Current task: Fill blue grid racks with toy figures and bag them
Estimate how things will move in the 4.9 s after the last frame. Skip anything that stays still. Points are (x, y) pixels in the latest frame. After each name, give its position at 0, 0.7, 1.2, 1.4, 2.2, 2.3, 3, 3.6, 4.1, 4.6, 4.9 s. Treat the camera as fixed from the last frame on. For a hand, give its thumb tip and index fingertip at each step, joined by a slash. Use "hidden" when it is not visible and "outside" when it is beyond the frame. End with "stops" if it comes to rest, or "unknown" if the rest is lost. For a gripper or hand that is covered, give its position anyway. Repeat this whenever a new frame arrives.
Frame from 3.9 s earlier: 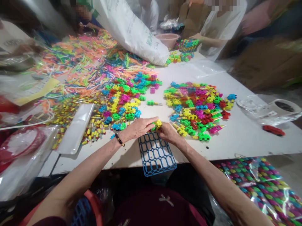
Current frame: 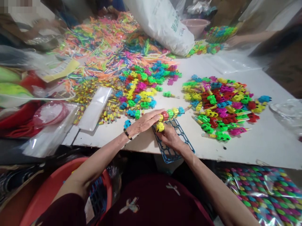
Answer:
green toy figure: (167, 94) (167, 94) (175, 90) (202, 99) (168, 124) (167, 125) hidden hidden hidden hidden hidden
green toy figure: hidden hidden hidden hidden hidden (212, 125) (212, 125) (194, 131) (180, 122) (176, 124) (175, 124)
left hand: (162, 116)/(167, 111) (164, 123)/(170, 111) (159, 116)/(162, 102) (162, 122)/(168, 107) (163, 124)/(171, 112) (163, 124)/(171, 113) (166, 125)/(174, 120) (169, 125)/(173, 119) (166, 125)/(173, 117) (169, 126)/(180, 118) (169, 125)/(178, 118)
right hand: (159, 132)/(160, 133) (181, 123)/(181, 125) (177, 98)/(178, 100) (191, 108)/(192, 112) (163, 129)/(164, 131) (163, 129)/(163, 131) (211, 135)/(205, 134) (202, 140)/(201, 141) (171, 129)/(171, 129) (170, 130)/(167, 130) (205, 113)/(202, 112)

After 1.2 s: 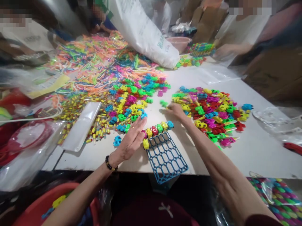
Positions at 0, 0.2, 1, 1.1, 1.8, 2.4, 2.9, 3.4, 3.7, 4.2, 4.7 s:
green toy figure: (164, 104) (187, 115) (157, 141) (157, 141) hidden hidden hidden hidden hidden (154, 151) (154, 151)
green toy figure: hidden hidden hidden (200, 140) (200, 140) (184, 146) (168, 140) (163, 143) (162, 144) (159, 147) (159, 147)
yellow toy figure: hidden hidden hidden hidden hidden hidden hidden hidden (191, 120) (192, 119) (187, 142)
left hand: (146, 135)/(149, 119) (150, 141)/(155, 124) (152, 142)/(159, 129) (152, 142)/(159, 130) (155, 143)/(162, 136) (157, 143)/(162, 135) (155, 142)/(161, 133) (158, 144)/(168, 134) (158, 143)/(167, 134) (159, 132)/(165, 119) (164, 139)/(167, 125)
right hand: (167, 111)/(168, 113) (178, 123)/(180, 127) (153, 145)/(154, 148) (153, 145)/(153, 147) (201, 148)/(197, 148) (193, 154)/(193, 155) (161, 145)/(162, 145) (161, 146)/(158, 145) (194, 126)/(191, 124) (191, 127)/(187, 127) (192, 146)/(193, 145)

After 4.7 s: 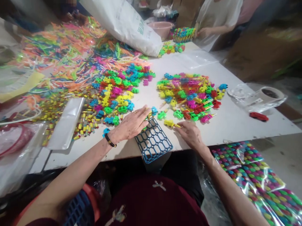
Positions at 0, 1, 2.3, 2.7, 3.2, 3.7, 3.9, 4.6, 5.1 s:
yellow toy figure: (169, 124) (161, 126) (144, 124) stops
red toy figure: (187, 115) (187, 115) (187, 119) (174, 121) (164, 125) (152, 124) (149, 122) stops
green toy figure: (178, 114) (178, 114) (178, 114) (178, 114) (178, 114) (178, 114) (178, 114) (172, 125) (161, 116)
left hand: (148, 123)/(150, 110) (135, 112)/(139, 103) (144, 126)/(148, 113) (151, 124)/(154, 113) (150, 124)/(156, 114) (150, 125)/(158, 117) (150, 125)/(158, 118) (155, 121)/(159, 112) (154, 121)/(159, 111)
right hand: (175, 127)/(177, 126) (159, 134)/(163, 137) (180, 110)/(180, 109) (178, 120)/(179, 121) (160, 131)/(162, 131) (149, 129)/(150, 130) (162, 122)/(161, 121) (175, 130)/(177, 132) (156, 123)/(157, 124)

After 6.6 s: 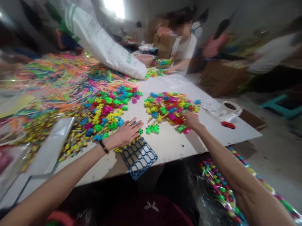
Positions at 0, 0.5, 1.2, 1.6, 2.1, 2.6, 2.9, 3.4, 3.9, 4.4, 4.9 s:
green toy figure: hidden (125, 130) (129, 129) (133, 126) (134, 126) (134, 126) (134, 126) (129, 128) stops
yellow toy figure: hidden (129, 127) (132, 127) (136, 124) (137, 124) (137, 124) (138, 124) (132, 125) stops
blue toy figure: hidden (133, 125) (137, 124) (140, 122) (141, 121) (141, 121) (141, 122) (137, 123) stops
yellow toy figure: hidden (114, 147) (118, 146) (122, 142) (124, 141) (124, 142) (124, 141) hidden hidden hidden hidden
green toy figure: hidden (120, 144) (124, 143) (128, 138) (129, 137) (130, 139) (130, 138) hidden hidden hidden hidden
green toy figure: hidden (125, 141) (130, 139) (133, 136) (135, 134) (135, 135) (135, 135) (129, 136) (129, 136) hidden hidden
yellow toy figure: hidden (129, 137) (134, 136) (137, 132) (139, 131) (139, 132) (139, 132) (133, 134) stops
red toy figure: (133, 136) (133, 136) (136, 134) (140, 131) (141, 130) (142, 130) (143, 130) (137, 132) stops
green toy figure: (140, 131) (140, 131) (142, 130) (145, 127) (147, 126) (147, 127) (147, 127) (142, 128) stops
red toy figure: hidden (157, 130) (153, 136) (145, 140) (133, 146) (126, 151) (124, 151) (124, 150) (124, 150) hidden hidden
green toy figure: (181, 128) (173, 144) (172, 145) (171, 146) (171, 146) (171, 146) (171, 146) (171, 146) (156, 143) (137, 142) hidden
left hand: (139, 133)/(144, 125) (108, 133)/(111, 123) (120, 155)/(113, 142) (127, 148)/(122, 139) (126, 148)/(123, 138) (126, 148)/(123, 138) (125, 148)/(123, 138) (120, 150)/(127, 139) (126, 151)/(132, 140) (127, 150)/(133, 138) (131, 149)/(139, 139)
right hand: (185, 121)/(181, 118) (167, 131)/(165, 129) (156, 139)/(160, 143) unknown

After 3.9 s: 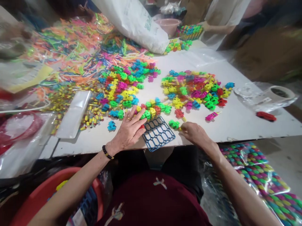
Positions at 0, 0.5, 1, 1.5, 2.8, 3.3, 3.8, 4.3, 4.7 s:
blue grid rack: (157, 131) (157, 131) (157, 131) (157, 131) (157, 131) (157, 131) (157, 131) (153, 129) (151, 128)
blue toy figure: (158, 100) (158, 100) (158, 100) (158, 100) (158, 100) (158, 100) (158, 100) (151, 100) hidden
green toy figure: (162, 107) (162, 107) (162, 107) (162, 107) (162, 107) (162, 107) (162, 107) (155, 106) (153, 105)
red toy figure: (142, 127) hidden hidden hidden hidden hidden hidden hidden (134, 127)
green toy figure: (174, 125) (155, 122) hidden hidden hidden hidden hidden hidden (141, 123)
red toy figure: (179, 114) (179, 114) (179, 114) (171, 119) hidden hidden hidden hidden (145, 121)
green toy figure: (167, 110) (167, 110) (167, 110) (167, 110) (168, 114) (163, 120) (155, 123) (151, 120) (150, 117)
left hand: (144, 128)/(150, 119) (145, 127)/(152, 117) (149, 127)/(159, 118) (154, 124)/(160, 118) (156, 123)/(161, 114) (154, 124)/(160, 113) (153, 124)/(160, 112) (149, 121)/(155, 112) (147, 109)/(153, 98)
right hand: (182, 131)/(183, 132) (149, 129)/(151, 130) (160, 126)/(159, 124) (161, 127)/(164, 127) (174, 117)/(175, 117) (158, 126)/(160, 127) (155, 128)/(153, 128) (168, 107)/(164, 103) (167, 115)/(169, 117)

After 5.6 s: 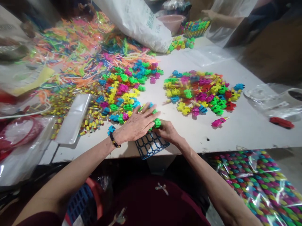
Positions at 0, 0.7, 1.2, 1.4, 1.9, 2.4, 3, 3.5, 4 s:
magenta toy figure: (195, 111) (186, 117) (179, 121) (169, 125) (166, 128) (156, 121) (157, 121) (165, 125) (170, 124)
left hand: (153, 123)/(161, 113) (152, 123)/(158, 118) (146, 109)/(150, 100) (154, 117)/(158, 106) (156, 121)/(161, 114) (155, 123)/(158, 119) (155, 122)/(156, 121) (155, 126)/(157, 122) (154, 125)/(160, 119)
right hand: (155, 128)/(156, 129) (191, 109)/(192, 108) (181, 122)/(177, 121) (170, 125)/(166, 121) (170, 129)/(174, 130) (152, 129)/(151, 129) (158, 129)/(162, 130) (174, 130)/(175, 132) (169, 129)/(177, 135)

